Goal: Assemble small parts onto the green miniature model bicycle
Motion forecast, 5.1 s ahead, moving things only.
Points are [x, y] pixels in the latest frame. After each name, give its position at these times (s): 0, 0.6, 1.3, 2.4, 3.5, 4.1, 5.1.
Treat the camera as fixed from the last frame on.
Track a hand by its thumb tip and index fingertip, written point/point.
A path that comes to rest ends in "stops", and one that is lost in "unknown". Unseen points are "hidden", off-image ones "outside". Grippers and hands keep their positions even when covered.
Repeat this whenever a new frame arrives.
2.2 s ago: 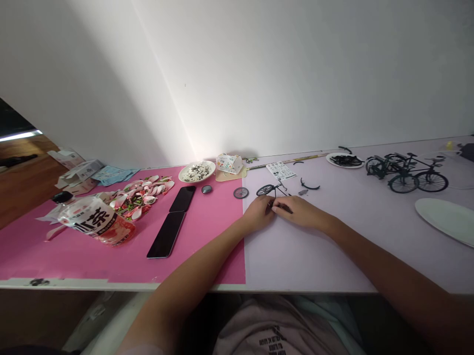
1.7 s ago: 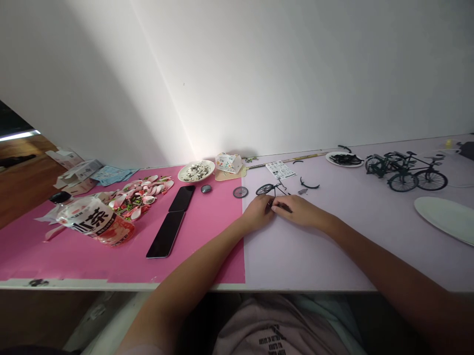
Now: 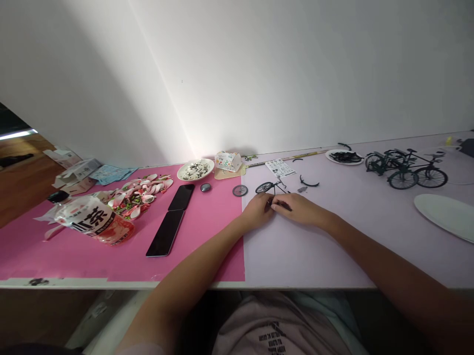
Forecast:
left hand: [272, 208]/[277, 206] [272, 208]/[277, 206] [274, 207]/[278, 205] [274, 204]/[275, 200] [272, 204]/[274, 198] [273, 202]/[273, 197] [272, 195]/[272, 193]
right hand: [274, 208]/[276, 212] [273, 206]/[277, 213] [273, 201]/[274, 210] [277, 194]/[278, 208] [273, 197]/[276, 201] [273, 200]/[274, 201] [293, 178]/[289, 175]

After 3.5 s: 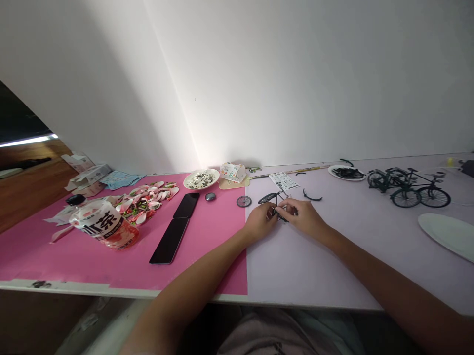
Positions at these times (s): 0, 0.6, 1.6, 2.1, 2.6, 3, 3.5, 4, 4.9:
tiny black pedal crank: hidden [284, 233] [284, 233] [284, 233] [285, 234] [286, 234] [282, 204] [281, 204] hidden
left hand: [276, 216]/[278, 210] [276, 214]/[276, 209] [276, 207]/[275, 205] [276, 207]/[275, 204] [271, 204]/[270, 201] [273, 205]/[272, 201] [281, 209]/[279, 206] [286, 213]/[282, 208] [278, 207]/[274, 204]
right hand: [277, 209]/[280, 213] [277, 212]/[278, 213] [297, 191]/[293, 187] [310, 183]/[316, 172] [283, 233]/[296, 223] [284, 231]/[293, 224] [282, 203]/[300, 203] [282, 203]/[299, 207] [292, 193]/[295, 189]

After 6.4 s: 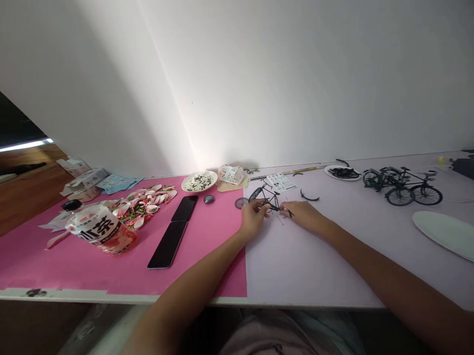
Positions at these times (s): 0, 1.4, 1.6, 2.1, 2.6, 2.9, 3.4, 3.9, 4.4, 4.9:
left hand: [270, 204]/[266, 201] [277, 207]/[275, 205] [277, 208]/[276, 206] [275, 209]/[277, 206] stops
right hand: [282, 212]/[283, 216] [275, 205]/[277, 208] [275, 205]/[277, 208] [276, 204]/[276, 209] [276, 205]/[277, 209] [276, 205]/[277, 210] [276, 205]/[276, 209] [276, 206]/[276, 210] stops

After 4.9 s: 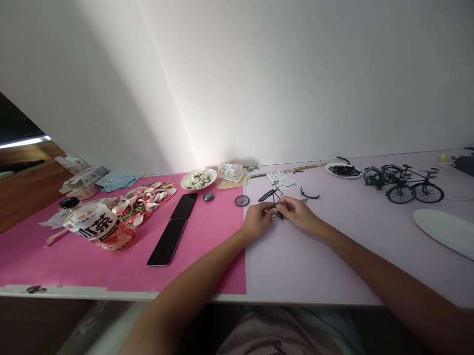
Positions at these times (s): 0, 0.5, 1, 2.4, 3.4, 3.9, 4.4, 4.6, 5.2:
left hand: [277, 209]/[278, 207] [278, 210]/[279, 207] [278, 210]/[279, 207] [278, 210]/[280, 210] [279, 211]/[280, 212] [279, 212]/[278, 217] [279, 212]/[278, 218] [279, 212]/[277, 219] [279, 211]/[280, 213]

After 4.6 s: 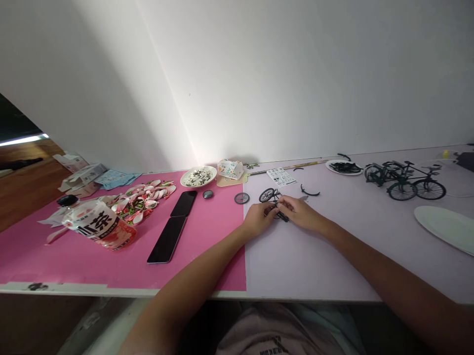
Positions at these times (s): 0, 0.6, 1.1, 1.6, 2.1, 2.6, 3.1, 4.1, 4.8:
left hand: [279, 209]/[277, 216] [278, 208]/[280, 210] [276, 206]/[278, 205] [276, 207]/[278, 205] [276, 206]/[277, 204] [270, 201]/[268, 197] [272, 202]/[270, 198] [274, 204]/[274, 203] [273, 206]/[274, 204]

